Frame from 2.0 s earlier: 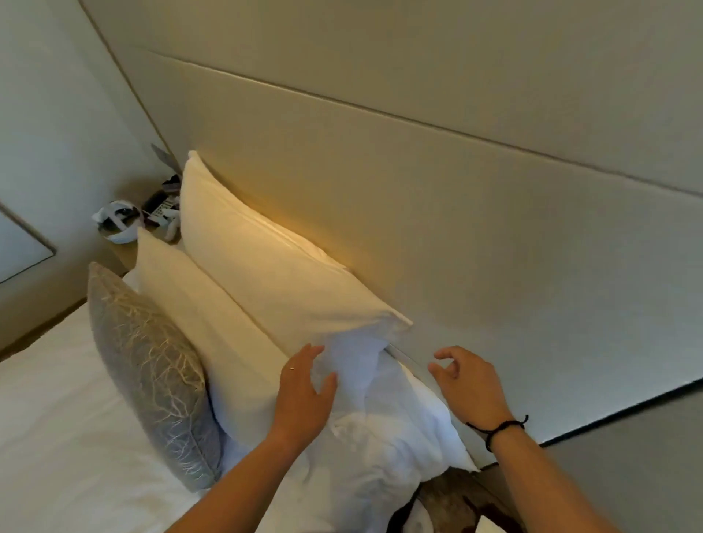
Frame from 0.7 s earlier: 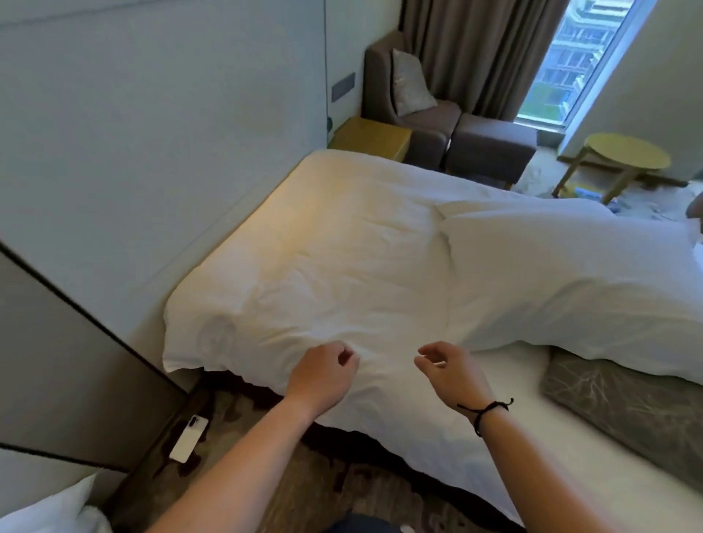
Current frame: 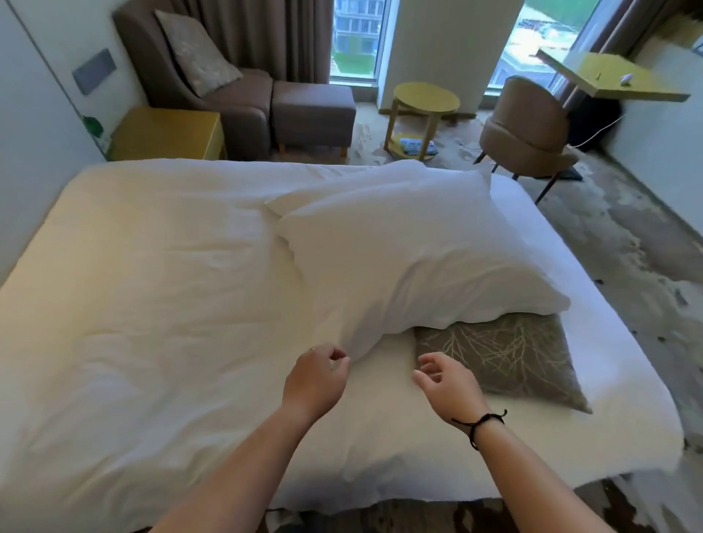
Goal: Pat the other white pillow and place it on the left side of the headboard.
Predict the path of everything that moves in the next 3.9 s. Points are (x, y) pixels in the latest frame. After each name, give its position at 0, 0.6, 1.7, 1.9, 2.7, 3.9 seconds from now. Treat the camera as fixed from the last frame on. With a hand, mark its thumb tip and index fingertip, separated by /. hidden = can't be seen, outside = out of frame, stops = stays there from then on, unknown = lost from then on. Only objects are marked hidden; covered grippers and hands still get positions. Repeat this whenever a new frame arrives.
large white pillow: (415, 255) (415, 255) (445, 255) (452, 245) (445, 278) (83, 331)
left hand: (348, 358)/(348, 361) (379, 276)/(373, 269) (400, 218)/(397, 224) (414, 230)/(412, 235) (389, 253)/(376, 258) outside
right hand: (413, 371)/(417, 362) (428, 244)/(430, 232) (430, 251)/(433, 235) (442, 208)/(441, 204) (445, 250)/(439, 240) (121, 237)/(156, 246)

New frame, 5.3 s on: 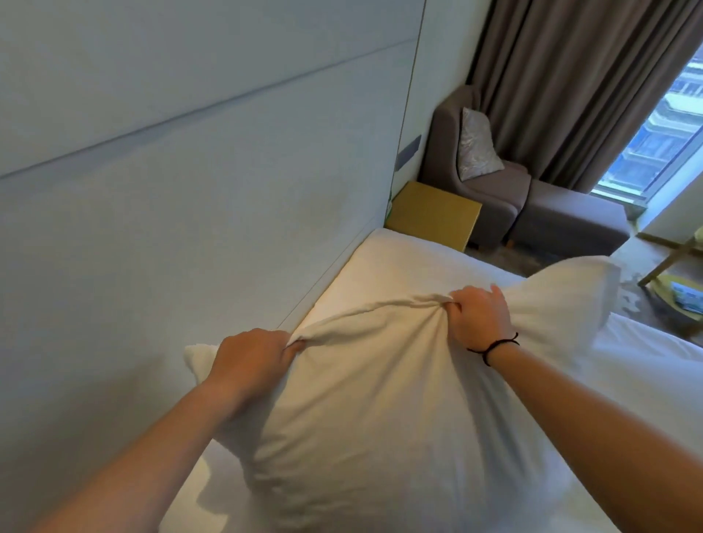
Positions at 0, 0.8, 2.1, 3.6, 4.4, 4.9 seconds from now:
large white pillow: (401, 401) (321, 283) (418, 337) stops
smaller white pillow: (654, 407) (654, 407) (654, 407) (579, 490) (565, 515) outside
left hand: (303, 336)/(277, 358) (259, 322)/(247, 337) (507, 455)/(502, 437) (523, 460)/(509, 427) (509, 406)/(482, 395) (565, 469)/(518, 473)
right hand: (452, 296)/(450, 313) (303, 339)/(337, 318) (603, 511)/(630, 502) (501, 524)/(495, 519) (554, 472)/(557, 461) (599, 468)/(604, 450)

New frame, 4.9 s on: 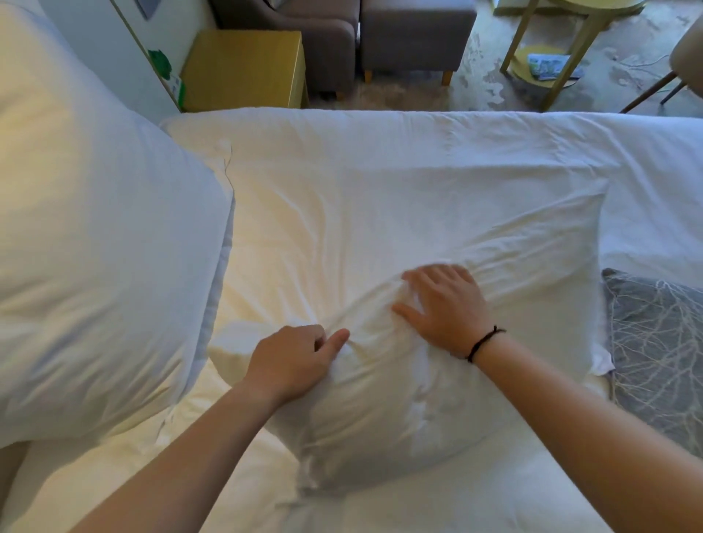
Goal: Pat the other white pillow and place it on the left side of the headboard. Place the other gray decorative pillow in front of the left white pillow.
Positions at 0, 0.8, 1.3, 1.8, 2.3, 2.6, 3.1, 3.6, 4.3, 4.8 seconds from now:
smaller white pillow: (434, 352) (431, 360) (209, 258) (228, 262) (219, 264) (219, 270) stops
gray branch-patterned pillow: (659, 357) (659, 357) (659, 357) (659, 357) (659, 357) (659, 357) (659, 357) (659, 357) outside (422, 395)
left hand: (343, 333)/(311, 356) (272, 349)/(238, 380) (79, 371)/(59, 410) (58, 357)/(71, 379) (11, 388)/outside (47, 412)/(34, 406) (413, 397)/(417, 390) (527, 415)/(529, 407) (527, 397)/(527, 394) (419, 386)/(418, 351)
right hand: (396, 304)/(405, 280) (423, 270)/(438, 296) (123, 298)/(148, 247) (117, 353)/(181, 295) (93, 363)/(162, 302) (155, 377)/(202, 327) (515, 392)/(544, 368) (602, 450)/(669, 430) (641, 398)/(636, 373) (384, 461)/(367, 417)

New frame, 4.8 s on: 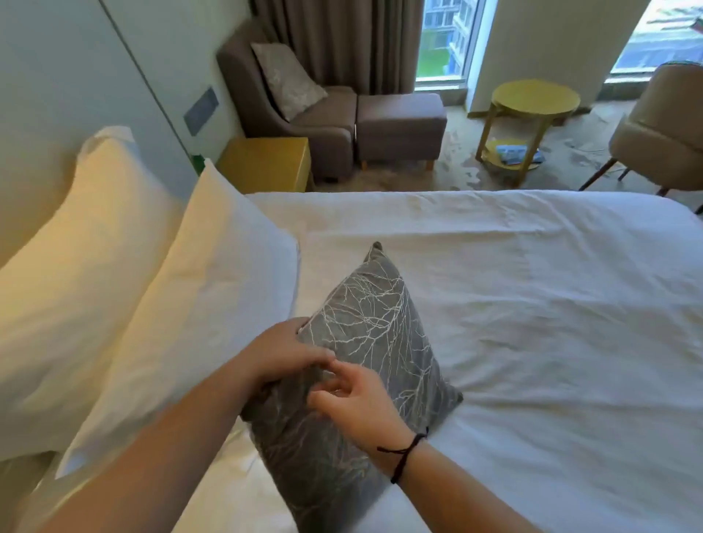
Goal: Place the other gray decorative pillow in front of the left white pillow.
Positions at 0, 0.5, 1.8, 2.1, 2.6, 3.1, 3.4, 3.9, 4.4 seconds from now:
large white pillow: (71, 291) (71, 291) (71, 291) (71, 291) (71, 291) (73, 311) (84, 304) (94, 301) (83, 308)
smaller white pillow: (203, 302) (203, 302) (211, 316) (186, 320) (171, 301) stops
gray branch-patterned pillow: (351, 379) (357, 408) (288, 275) (279, 279) (299, 268) stops
left hand: (337, 359)/(339, 339) (316, 430)/(299, 391) (105, 393)/(93, 408) (85, 417)/(63, 434) outside outside outside outside outside
right hand: (309, 402)/(302, 378) (348, 353)/(346, 343) (210, 336)/(206, 286) (151, 340)/(184, 293) (96, 358)/(103, 323) (35, 363)/(57, 326) outside/(54, 310) outside/(59, 298) (7, 308)/(61, 283)

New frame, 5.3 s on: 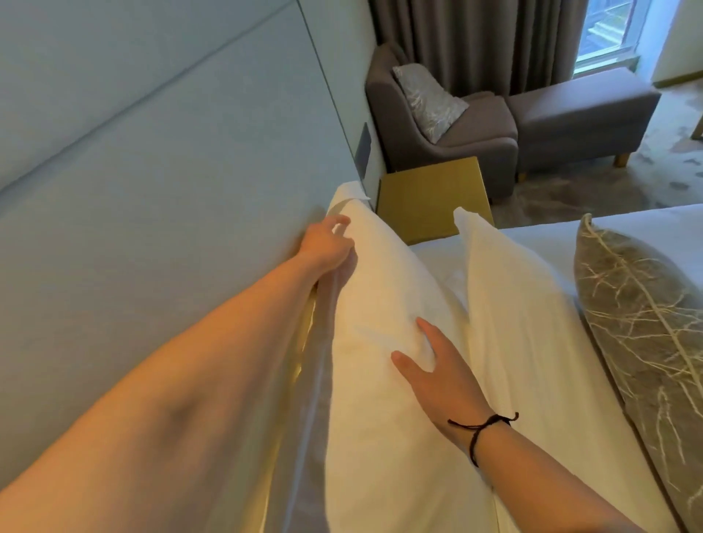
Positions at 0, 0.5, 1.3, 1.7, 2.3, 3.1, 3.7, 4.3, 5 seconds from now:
large white pillow: (368, 379) (375, 351) (372, 352) (371, 360) (377, 417) (359, 469) (341, 494) (357, 488) (359, 501)
left hand: (347, 240)/(349, 219) (323, 170)/(317, 174) (328, 183)/(337, 177) (345, 203)/(325, 192) (327, 442)/(302, 483) outside outside outside outside
right hand: (395, 352)/(417, 314) (393, 377)/(416, 327) (396, 383)/(416, 331) (400, 398)/(426, 344) (403, 463)/(443, 412) outside/(407, 449) outside outside outside

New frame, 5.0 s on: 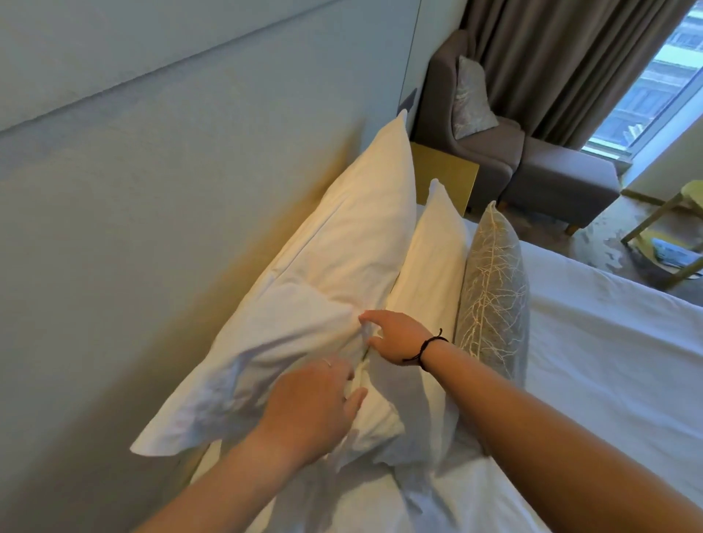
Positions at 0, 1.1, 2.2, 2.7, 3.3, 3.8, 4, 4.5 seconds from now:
smaller white pillow: (420, 313) (415, 337) (404, 340) (415, 332) (412, 323) (412, 307) (408, 311) (444, 282)
gray branch-patterned pillow: (494, 302) (494, 302) (494, 302) (494, 302) (494, 302) (494, 302) (494, 302) (476, 348)
left hand: (364, 385)/(349, 377) (397, 387)/(374, 384) (304, 449)/(293, 464) (372, 381)/(370, 378) (429, 238)/(426, 238) (426, 210)/(426, 210) (430, 221)/(426, 217) (514, 318)/(486, 325)
right hand: (367, 336)/(360, 315) (403, 302)/(404, 309) (365, 401)/(364, 380) (393, 352)/(391, 341) (475, 312)/(491, 271) (475, 310)/(491, 269) (472, 311)/(494, 271) (525, 323)/(529, 329)

